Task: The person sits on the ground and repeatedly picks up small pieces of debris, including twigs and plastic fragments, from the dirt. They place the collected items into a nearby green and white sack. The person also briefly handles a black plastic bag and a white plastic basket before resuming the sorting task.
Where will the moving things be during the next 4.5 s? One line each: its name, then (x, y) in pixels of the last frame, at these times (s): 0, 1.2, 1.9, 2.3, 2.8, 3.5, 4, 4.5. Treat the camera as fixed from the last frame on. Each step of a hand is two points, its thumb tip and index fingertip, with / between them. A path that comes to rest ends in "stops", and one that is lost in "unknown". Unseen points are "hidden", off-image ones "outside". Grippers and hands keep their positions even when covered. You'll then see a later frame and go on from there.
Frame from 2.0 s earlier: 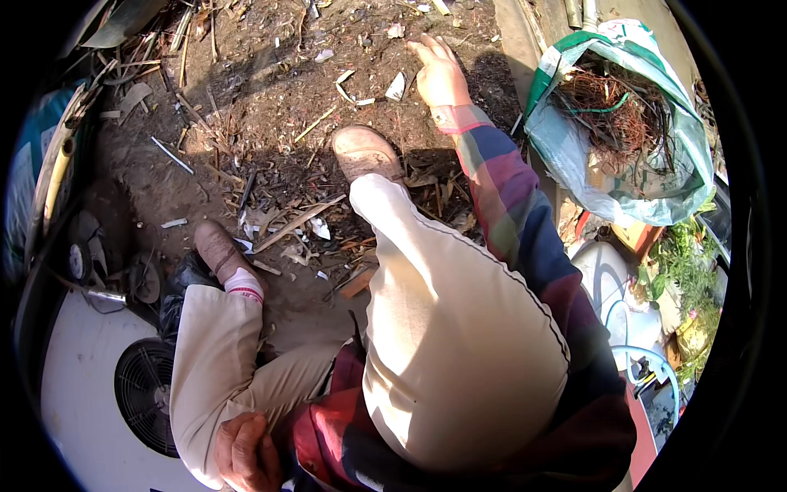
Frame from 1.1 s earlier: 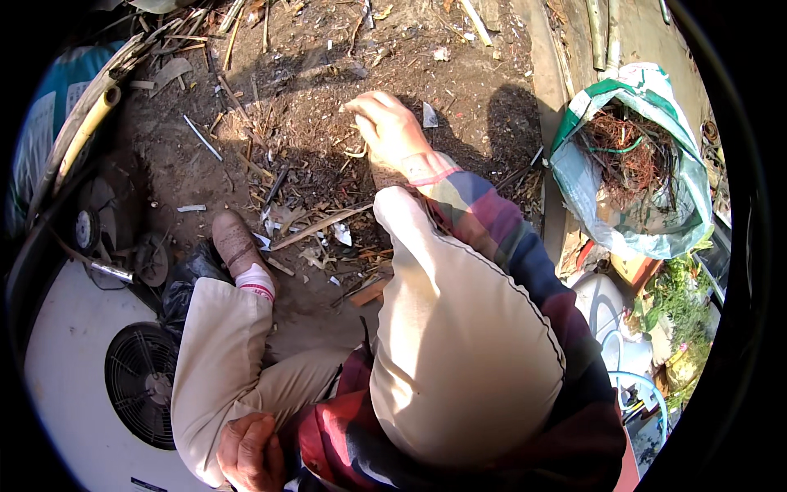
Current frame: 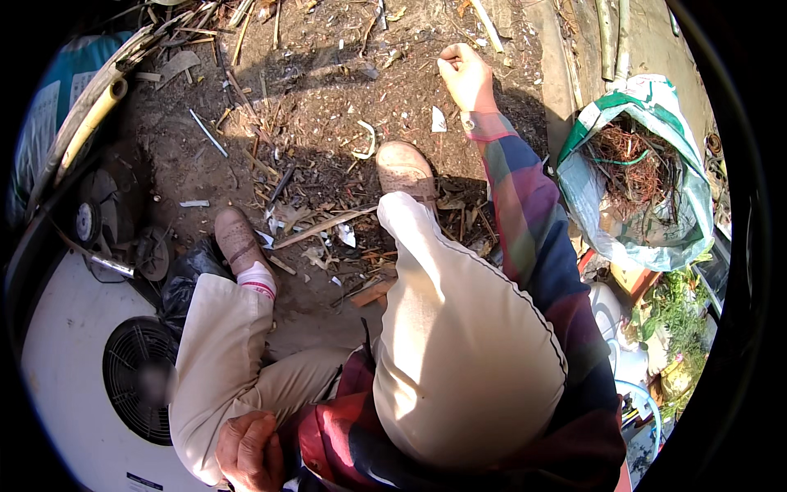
right hand: (440, 60)/(443, 55) (471, 84)/(472, 82) (426, 114)/(427, 98) (370, 133)/(367, 114) (396, 127)/(399, 101) (435, 111)/(439, 105) (434, 115)/(439, 112) (442, 109)/(441, 112)

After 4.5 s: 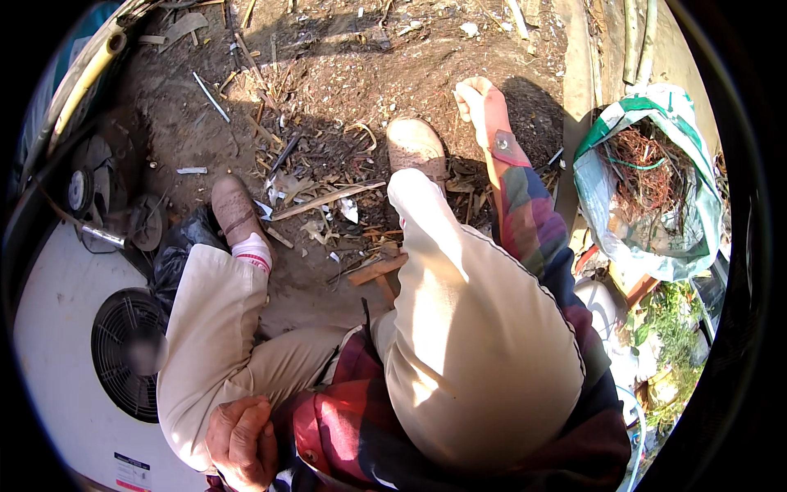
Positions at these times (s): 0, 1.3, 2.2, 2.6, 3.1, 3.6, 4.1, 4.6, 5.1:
right hand: (457, 88)/(455, 91) (452, 110)/(445, 91) (427, 104)/(428, 92) (452, 97)/(448, 98) (477, 93)/(453, 86) (446, 111)/(435, 104) (491, 120)/(481, 106) (511, 122)/(506, 105) (403, 106)/(391, 86)

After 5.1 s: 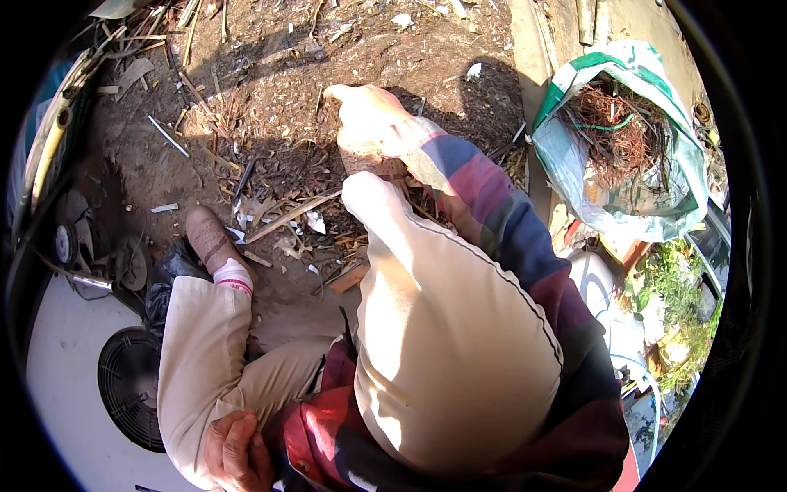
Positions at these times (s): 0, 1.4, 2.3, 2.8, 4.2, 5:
small bunch of copper wire bits: hidden hidden (367, 92) hidden (341, 54) (515, 96)
left hand: (253, 431)/(248, 421) (247, 434)/(245, 424) (250, 435)/(244, 425) (249, 437)/(241, 427) (229, 429)/(222, 416) (248, 435)/(244, 425)
right hand: (345, 112)/(332, 95) (403, 72)/(403, 67) (366, 74)/(354, 67) (337, 73)/(339, 65) (338, 61)/(336, 53) (524, 82)/(518, 78)

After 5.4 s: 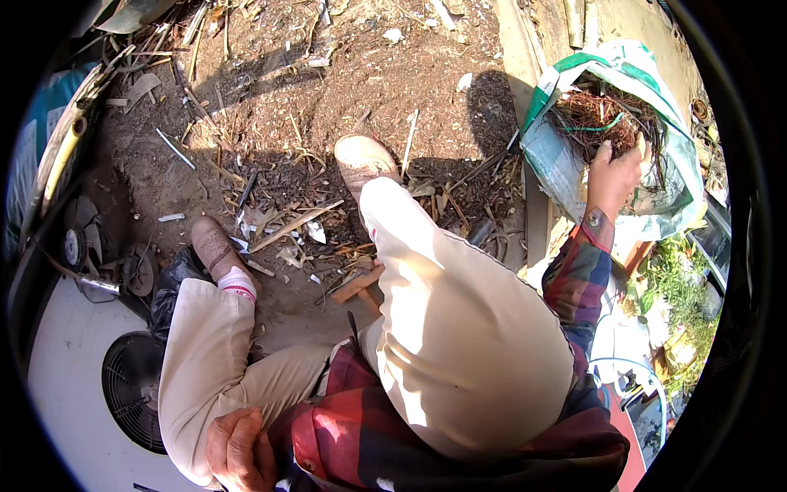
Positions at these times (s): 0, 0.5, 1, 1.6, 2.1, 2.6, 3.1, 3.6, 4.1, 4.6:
white triangular plastic shard: (464, 82) (464, 82) (464, 82) (464, 82) (464, 82) (464, 82) (419, 96) (417, 98) stops
right hand: (606, 139)/(637, 132) (439, 109)/(435, 81) (462, 160)/(452, 148) (422, 92)/(430, 88) (449, 101)/(456, 88) (445, 110)/(446, 108) (408, 121)/(411, 117) (404, 85)/(407, 79) (400, 86)/(404, 83) (444, 140)/(441, 131)

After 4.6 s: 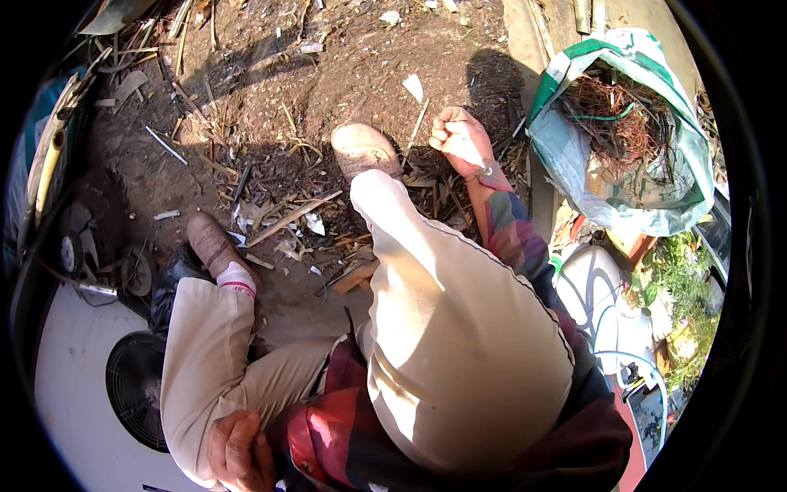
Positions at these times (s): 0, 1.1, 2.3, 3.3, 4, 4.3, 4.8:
left hand: (251, 429)/(252, 417) (252, 429)/(251, 417) (259, 428)/(255, 419) (248, 424)/(235, 408) (247, 425)/(238, 410) stops
right hand: (448, 126)/(444, 117) (467, 41)/(472, 37) (444, 72)/(463, 29) (449, 36)/(448, 13) (393, 57)/(374, 41) (439, 41)/(434, 23) (450, 39)/(449, 32)

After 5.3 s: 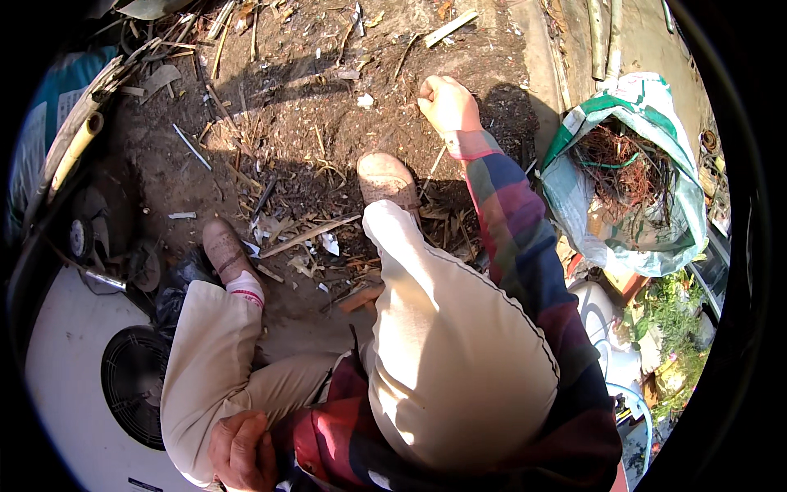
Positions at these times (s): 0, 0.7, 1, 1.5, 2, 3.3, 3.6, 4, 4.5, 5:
left hand: (261, 432)/(259, 421) (259, 434)/(259, 424) (259, 433)/(257, 426) (258, 433)/(257, 425) (260, 433)/(261, 425) (264, 435)/(266, 426) (259, 434)/(256, 425) (247, 419)/(241, 405) (249, 415)/(243, 401) (252, 427)/(248, 416)
right hand: (425, 99)/(430, 93) (417, 87)/(419, 83) (404, 89)/(399, 81) (409, 93)/(408, 85) (404, 92)/(407, 84) (423, 98)/(423, 91) (421, 56)/(425, 50) (506, 42)/(506, 24) (488, 39)/(494, 34) (492, 41)/(496, 41)

